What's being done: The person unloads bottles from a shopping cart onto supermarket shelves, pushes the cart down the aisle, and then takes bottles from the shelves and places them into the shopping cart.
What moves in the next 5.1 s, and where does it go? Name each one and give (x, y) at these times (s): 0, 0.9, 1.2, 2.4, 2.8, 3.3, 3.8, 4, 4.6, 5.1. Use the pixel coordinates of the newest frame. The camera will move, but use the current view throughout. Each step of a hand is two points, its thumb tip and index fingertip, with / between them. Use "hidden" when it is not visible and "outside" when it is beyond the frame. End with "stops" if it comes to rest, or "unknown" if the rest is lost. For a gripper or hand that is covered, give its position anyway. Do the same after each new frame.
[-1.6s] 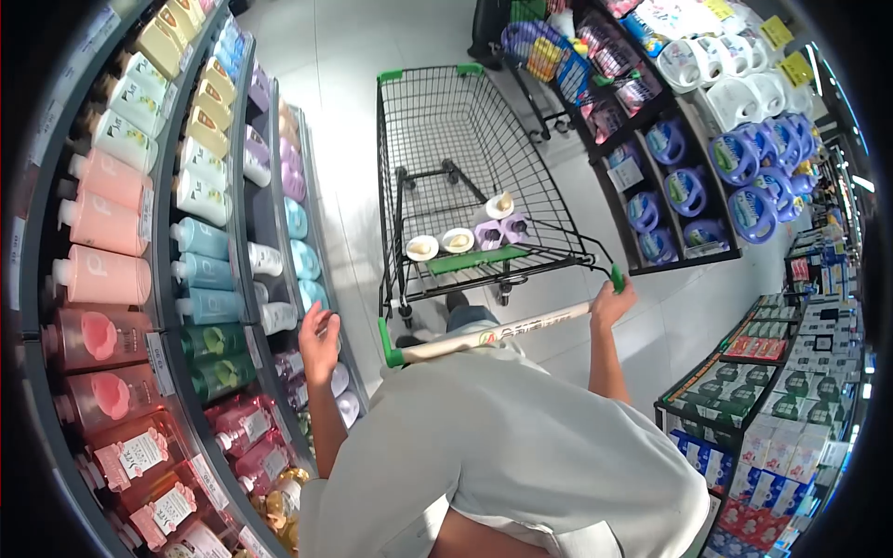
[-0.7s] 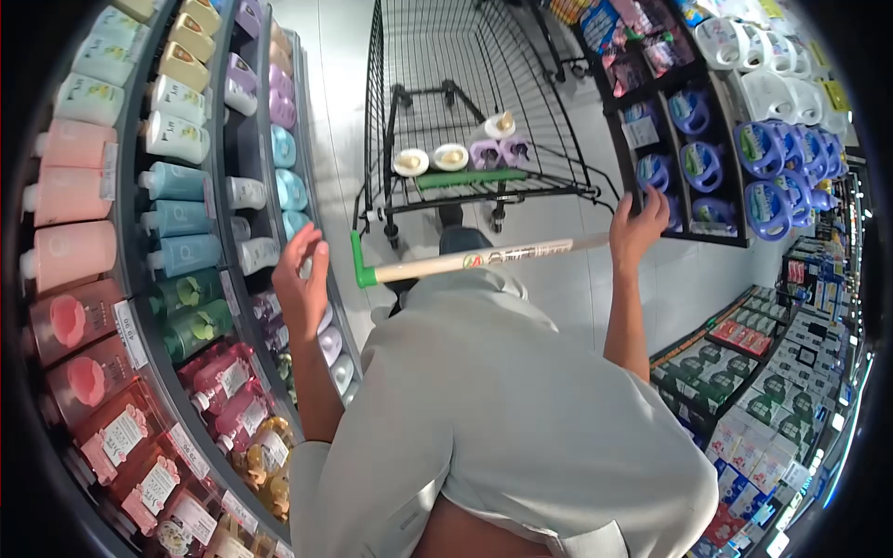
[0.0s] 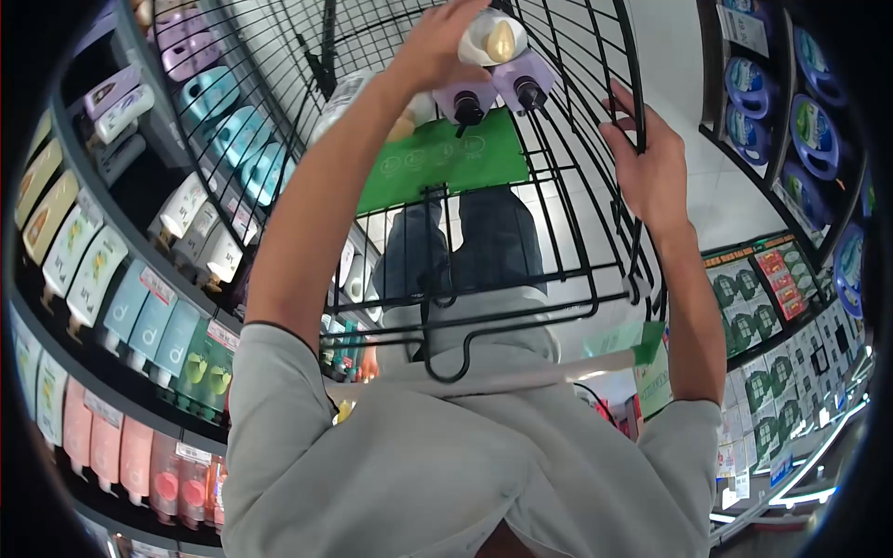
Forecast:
black wire shopping cart with green trim: (446, 139) (390, 104) stops
white bottle with gold pump: (491, 39) (235, 56) (112, 419) (204, 226) stops
white bottle with gold pump: (416, 109) (416, 109) (416, 109) (416, 109) (416, 109) (416, 109) (392, 72) (387, 63) (238, 20) (87, 345)
right hand: (607, 125)/(613, 87) (438, 240)/outside (184, 429)/(94, 399) (200, 236)/(175, 242) (200, 232)/(178, 239) (333, 134)/(318, 113) (420, 93)/(368, 63) (412, 75)/(361, 46) (219, 65)/outside (105, 370)/(48, 314)

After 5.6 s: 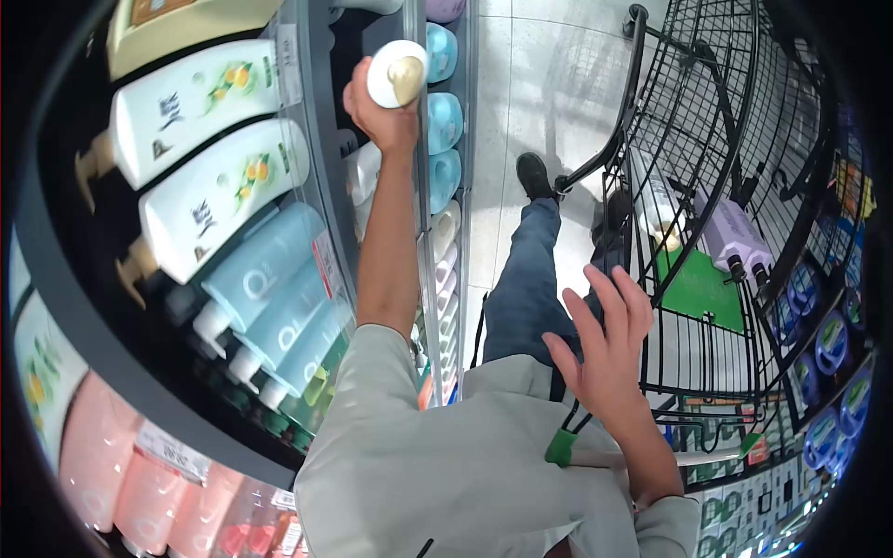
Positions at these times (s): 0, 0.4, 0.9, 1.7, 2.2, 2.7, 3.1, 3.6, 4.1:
white bottle with gold pump: (396, 75) (365, 46) stops
white bottle with gold pump: (656, 202) (656, 202) (656, 202) (660, 212) (715, 170) (691, 512) (421, 134) (367, 103) (368, 104)
left hand: (420, 86)/(370, 61) (388, 39)/(366, 35) (380, 38)/(366, 36) (513, 333)/(492, 300) (520, 378)/(490, 357) (699, 503)/outside (462, 157)/(419, 124) (385, 104)/(357, 102) (373, 109)/(364, 111)
right hand: (551, 340)/(565, 296) (558, 330)/(575, 283) (564, 325)/(582, 284) (664, 227)/(671, 186) (733, 181)/(762, 161) outside (601, 222)/(597, 132) (622, 196)/(623, 148) (622, 189)/(619, 144)

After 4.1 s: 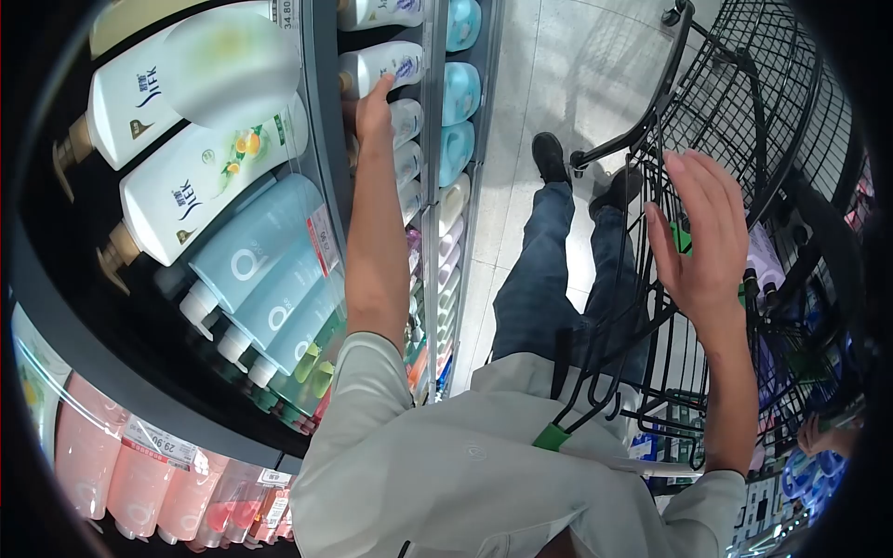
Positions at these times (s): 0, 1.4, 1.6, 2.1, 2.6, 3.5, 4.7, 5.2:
black wire shopping cart with green trim: (733, 209) (793, 396) (788, 429) (779, 441) (839, 406) hidden hidden hidden
purple bottle with black pump: (756, 255) (756, 255) (756, 255) (756, 255) (756, 255) (756, 255) (760, 33) (757, 20)
left hand: (388, 74)/(378, 75) (579, 423)/(570, 383) (538, 440)/(537, 398) (507, 388)/(500, 361) (577, 394)/(556, 363) (698, 378)/(694, 350) unknown
right hand: (660, 203)/(669, 157) (757, 436)/(764, 432) (766, 435)/(777, 429) (746, 440)/(768, 425) (752, 426)/(762, 411) (864, 340)/(864, 328) unknown

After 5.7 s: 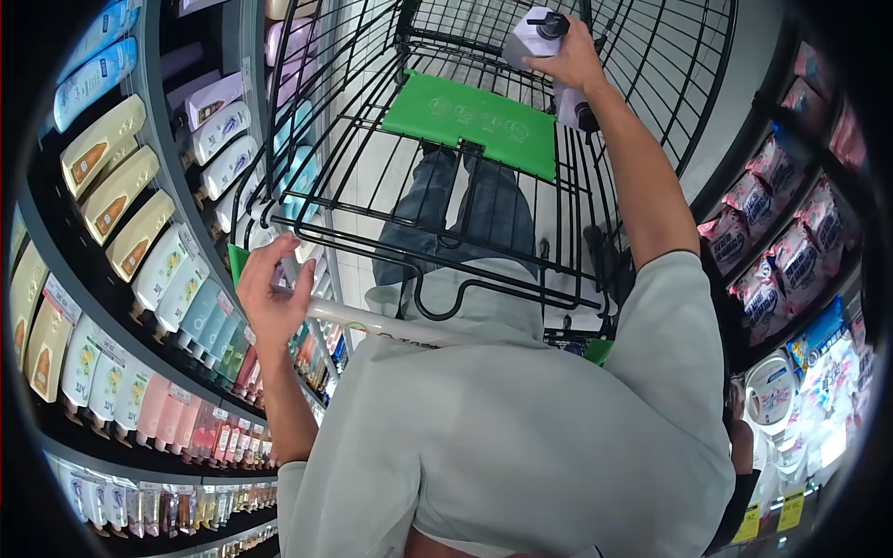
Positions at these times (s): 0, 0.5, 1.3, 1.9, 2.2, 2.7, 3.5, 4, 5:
black wire shopping cart with green trim: (488, 98) (488, 98) (488, 98) (508, 38) (498, 46) (488, 60) (504, 87) (504, 87) (525, 81)
purple bottle with black pump: (534, 39) outside (184, 109) (204, 37) (208, 29) stops
purple bottle with black pump: (573, 106) (573, 106) (573, 106) (573, 106) (573, 106) (573, 106) (573, 106) (582, 96) (548, 62)
left hand: (308, 263)/(291, 233) (318, 274)/(299, 256) (198, 108)/(118, 115) (219, 31)/(199, 34) (212, 24)/(205, 28) (211, 31)/(208, 33) (220, 49)/(200, 57) (207, 141)/(180, 102) (603, 96)/(610, 34)
right hand: (534, 57)/(551, 13) (528, 7)/outside (230, 279)/(175, 231) (244, 207)/(221, 188) (242, 205)/(218, 187) (236, 202)/(216, 184) (345, 116)/(335, 70) (611, 103)/(623, 69) (671, 122)/(703, 114)

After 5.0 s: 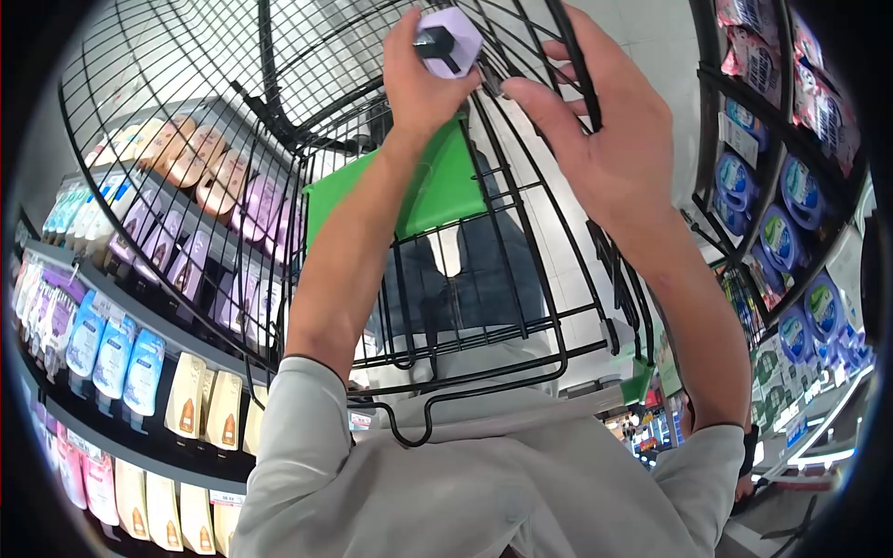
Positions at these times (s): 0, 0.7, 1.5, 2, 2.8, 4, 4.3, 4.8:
black wire shopping cart with green trim: (391, 146) (371, 113) (423, 90) (438, 99) (452, 102) (473, 105) (421, 90) (224, 93)
purple bottle with black pump: (446, 42) (226, 511) (218, 292) (221, 274) (211, 291) (188, 274) (215, 295) (215, 295)
left hand: (478, 70)/(405, 10) (248, 536)/outside (217, 294)/(199, 317) (218, 287)/(216, 299) (209, 309)/(205, 316) (187, 291)/(187, 303) (256, 381)/(253, 353) (287, 410)/(275, 397)
right hand: (514, 86)/(552, 6) (538, 6)/outside outside outside outside (688, 15)/outside outside (521, 143)/outside

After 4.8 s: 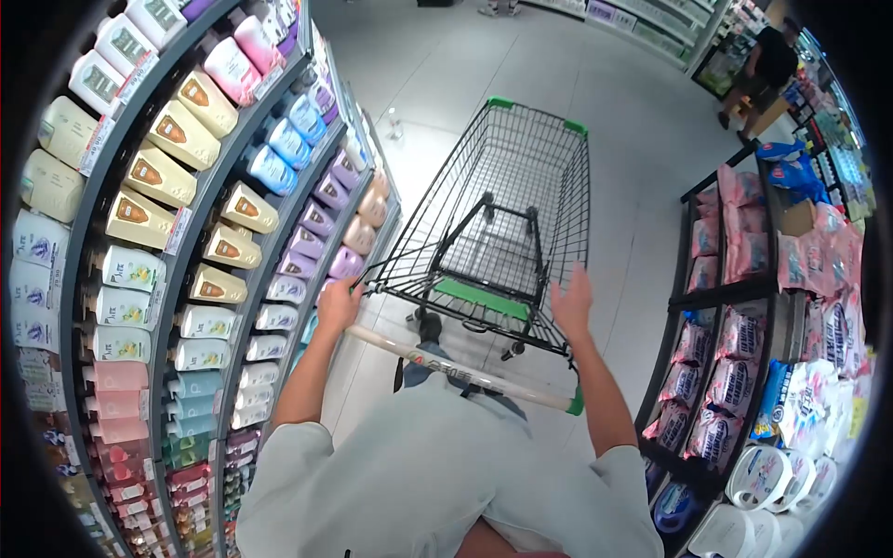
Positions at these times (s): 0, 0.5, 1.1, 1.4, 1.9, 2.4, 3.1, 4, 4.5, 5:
black wire shopping cart with green trim: (500, 230) (486, 247) (506, 274) (515, 323) (484, 405) (421, 431) (374, 334) (373, 315) (348, 297) (347, 294)
pink bottle with white pump: (257, 42) (257, 42) (257, 42) (257, 42) (257, 42) (257, 42) (257, 42) (252, 41) (300, 10) (312, 328)
left hand: (361, 286)/(359, 280) (367, 312)/(365, 312) (434, 397)/(430, 394) (517, 466)/(514, 464) (569, 501)/(574, 501) (557, 495)/(556, 495) (479, 299)/(465, 319) (453, 236)/(439, 244) (422, 187)/(392, 204) (322, 290)/(279, 350)
right hand: (552, 287)/(572, 266) (474, 392)/(457, 351) (617, 273)/(608, 255) (621, 268)/(605, 257) (543, 292)/(522, 293) (480, 340)/(466, 335) (398, 255)/(396, 251) (235, 47)/(246, 25) (315, 6)/outside (330, 231)/(267, 256)

